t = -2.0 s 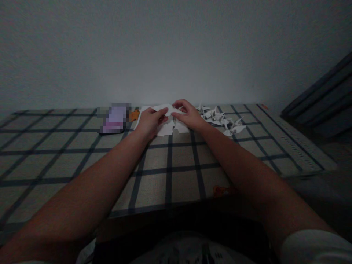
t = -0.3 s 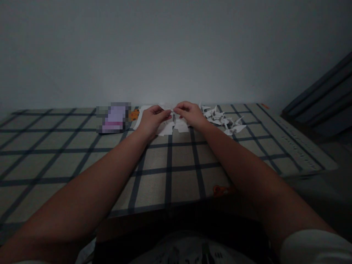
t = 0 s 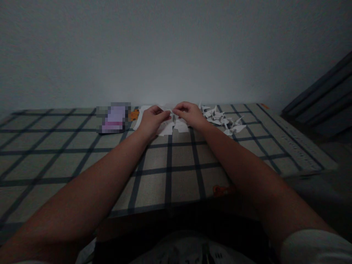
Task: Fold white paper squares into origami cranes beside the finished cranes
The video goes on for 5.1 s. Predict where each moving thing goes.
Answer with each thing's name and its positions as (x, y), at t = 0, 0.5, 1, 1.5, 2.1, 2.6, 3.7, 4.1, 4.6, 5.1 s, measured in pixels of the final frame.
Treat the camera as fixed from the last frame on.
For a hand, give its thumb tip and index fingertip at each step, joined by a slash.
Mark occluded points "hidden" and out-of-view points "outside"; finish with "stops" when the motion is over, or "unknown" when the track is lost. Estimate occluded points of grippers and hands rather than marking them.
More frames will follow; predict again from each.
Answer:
left hand: (171, 113)/(167, 113) (169, 111)/(164, 110) (171, 111)/(165, 110) (171, 110)/(166, 109) (171, 110)/(166, 109) (171, 111)/(165, 109) (170, 110)/(164, 110) (171, 110)/(166, 109) (172, 109)/(167, 109) (168, 105)/(163, 110)

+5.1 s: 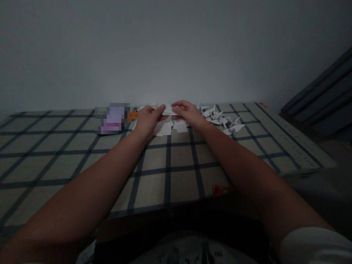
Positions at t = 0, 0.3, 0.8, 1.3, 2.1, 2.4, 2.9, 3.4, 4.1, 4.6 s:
left hand: (166, 105)/(161, 111) (161, 100)/(160, 112) (168, 107)/(165, 116) (170, 110)/(166, 116) (167, 107)/(168, 110) (169, 112)/(164, 115) (168, 112)/(165, 114) (169, 110)/(164, 113) (167, 109)/(163, 112) (170, 111)/(165, 110)
right hand: (172, 109)/(172, 107) (170, 111)/(174, 114) (170, 112)/(176, 115) (171, 110)/(178, 116) (172, 116)/(174, 112) (172, 116)/(171, 114) (171, 117)/(171, 114) (170, 114)/(171, 114) (172, 110)/(171, 109) (172, 108)/(173, 107)

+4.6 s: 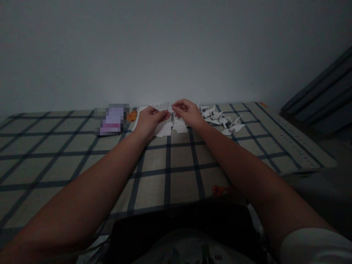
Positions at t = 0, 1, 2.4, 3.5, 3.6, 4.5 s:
partly folded white paper crane: (164, 108) (164, 108) (166, 110) (170, 113) stops
right hand: (172, 108)/(173, 107) (172, 111)/(173, 104) (170, 112)/(171, 112) (172, 118)/(169, 116) (172, 118)/(169, 116) (171, 113)/(170, 113)

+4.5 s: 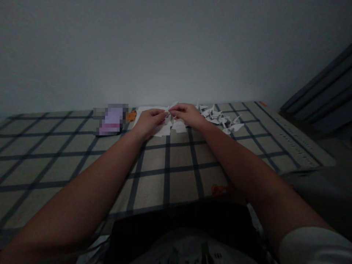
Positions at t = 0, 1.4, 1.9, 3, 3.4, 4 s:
right hand: (170, 113)/(169, 112) (171, 113)/(170, 113) (170, 112)/(173, 107) (171, 112)/(175, 105) (167, 113)/(169, 113) (168, 116)/(169, 119)

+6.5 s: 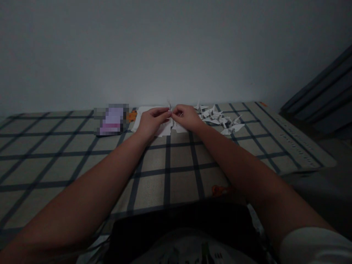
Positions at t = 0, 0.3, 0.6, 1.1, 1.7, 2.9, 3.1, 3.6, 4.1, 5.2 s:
left hand: (171, 112)/(169, 110) (172, 112)/(170, 112) (171, 110)/(171, 113) (171, 114)/(171, 113) (165, 111)/(167, 112) (170, 113)/(168, 111) (169, 112)/(167, 112) (167, 111)/(165, 109) (168, 112)/(163, 100) (168, 113)/(161, 98)
right hand: (170, 115)/(174, 117) (169, 118)/(173, 117) (169, 116)/(173, 117) (172, 116)/(173, 119) (171, 112)/(172, 116) (171, 111)/(169, 110) (170, 110)/(171, 112) (170, 112)/(170, 110) (172, 113)/(172, 104) (171, 113)/(171, 102)

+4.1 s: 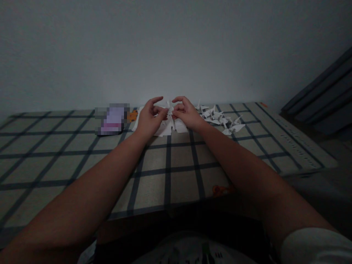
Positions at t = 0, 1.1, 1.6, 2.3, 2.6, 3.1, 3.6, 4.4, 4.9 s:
left hand: (169, 112)/(164, 99) (169, 113)/(162, 98) (171, 110)/(170, 112) (172, 112)/(170, 112) (171, 111)/(169, 111) (171, 109)/(171, 109) (169, 109)/(169, 110) (168, 107)/(168, 110) (166, 108)/(165, 111)
right hand: (173, 113)/(173, 104) (172, 113)/(171, 102) (170, 108)/(174, 102) (171, 108)/(173, 102) (173, 109)/(175, 106) (171, 111)/(168, 110) stops

